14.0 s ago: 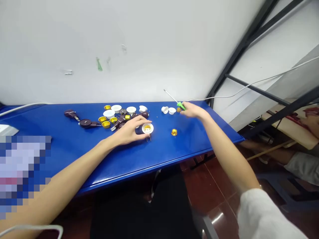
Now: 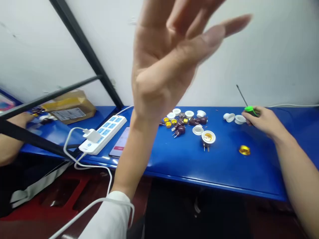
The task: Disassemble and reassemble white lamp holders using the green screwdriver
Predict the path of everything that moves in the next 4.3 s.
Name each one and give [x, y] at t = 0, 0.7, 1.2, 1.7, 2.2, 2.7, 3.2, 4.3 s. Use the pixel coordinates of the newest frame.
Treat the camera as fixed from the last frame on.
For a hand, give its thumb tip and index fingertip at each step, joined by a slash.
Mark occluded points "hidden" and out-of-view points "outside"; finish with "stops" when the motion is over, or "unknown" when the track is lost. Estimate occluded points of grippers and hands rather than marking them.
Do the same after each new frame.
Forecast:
green and black screwdriver: [250, 110] [247, 109] [245, 109] [243, 109] [228, 113] [216, 116] [214, 117] [220, 113]
left hand: [150, 73]/[150, 59] [185, 106]/[188, 105] [186, 114]/[191, 112] [186, 113]/[190, 112] [185, 111]/[189, 110] [188, 112]/[193, 112] [190, 114]/[195, 114] [204, 123]/[205, 122]

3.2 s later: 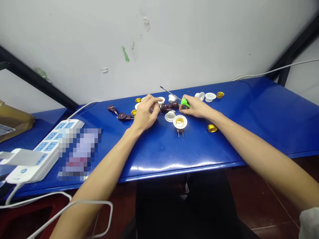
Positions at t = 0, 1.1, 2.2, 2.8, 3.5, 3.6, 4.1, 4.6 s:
green and black screwdriver: [184, 102] [186, 96] [190, 93] [188, 100] [189, 102] [189, 102] [188, 103] [186, 104]
small metal screw: hidden hidden hidden [155, 100] [158, 104] stops
left hand: [157, 103]/[163, 102] [173, 111]/[173, 110] [153, 96]/[151, 100] [156, 100]/[154, 103] [156, 102]/[156, 105] [156, 104]/[157, 106] stops
right hand: [182, 111]/[184, 106] [171, 111]/[184, 103] [187, 99]/[186, 97] [188, 101]/[186, 102] [188, 104]/[186, 104] [188, 104]/[187, 104] [186, 106]/[186, 104] [184, 106]/[185, 106]

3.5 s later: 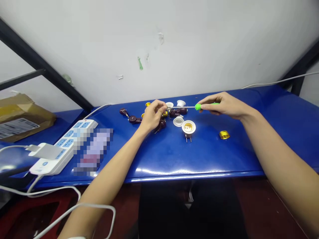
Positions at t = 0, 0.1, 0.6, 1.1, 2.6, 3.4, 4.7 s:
right hand: [197, 108]/[195, 108] [197, 109]/[196, 108] [195, 110]/[195, 109] [194, 110]/[194, 110] [195, 109]/[194, 108] [195, 109]/[200, 118] [197, 107]/[202, 117]

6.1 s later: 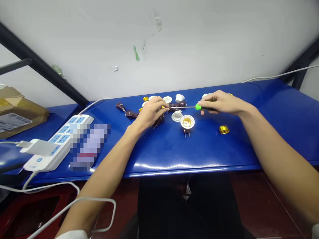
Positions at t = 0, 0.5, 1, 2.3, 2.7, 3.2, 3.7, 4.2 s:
green and black screwdriver: [198, 107] [200, 106] [208, 88] [192, 106] stops
small metal screw: [169, 108] [170, 107] [185, 61] [171, 75] [171, 78] [172, 78] [171, 80] [171, 81]
left hand: [168, 109]/[168, 109] [168, 109]/[169, 105] [189, 130]/[187, 118] [187, 129]/[185, 125] [188, 128]/[186, 124] [189, 128]/[186, 126] [188, 126]/[188, 123] [184, 119]/[183, 114]
right hand: [195, 105]/[203, 115] [197, 103]/[204, 113] [197, 103]/[205, 99] [187, 128]/[182, 117] [188, 128]/[185, 120] [187, 128]/[191, 120] [187, 128]/[190, 121] [187, 127]/[188, 121]

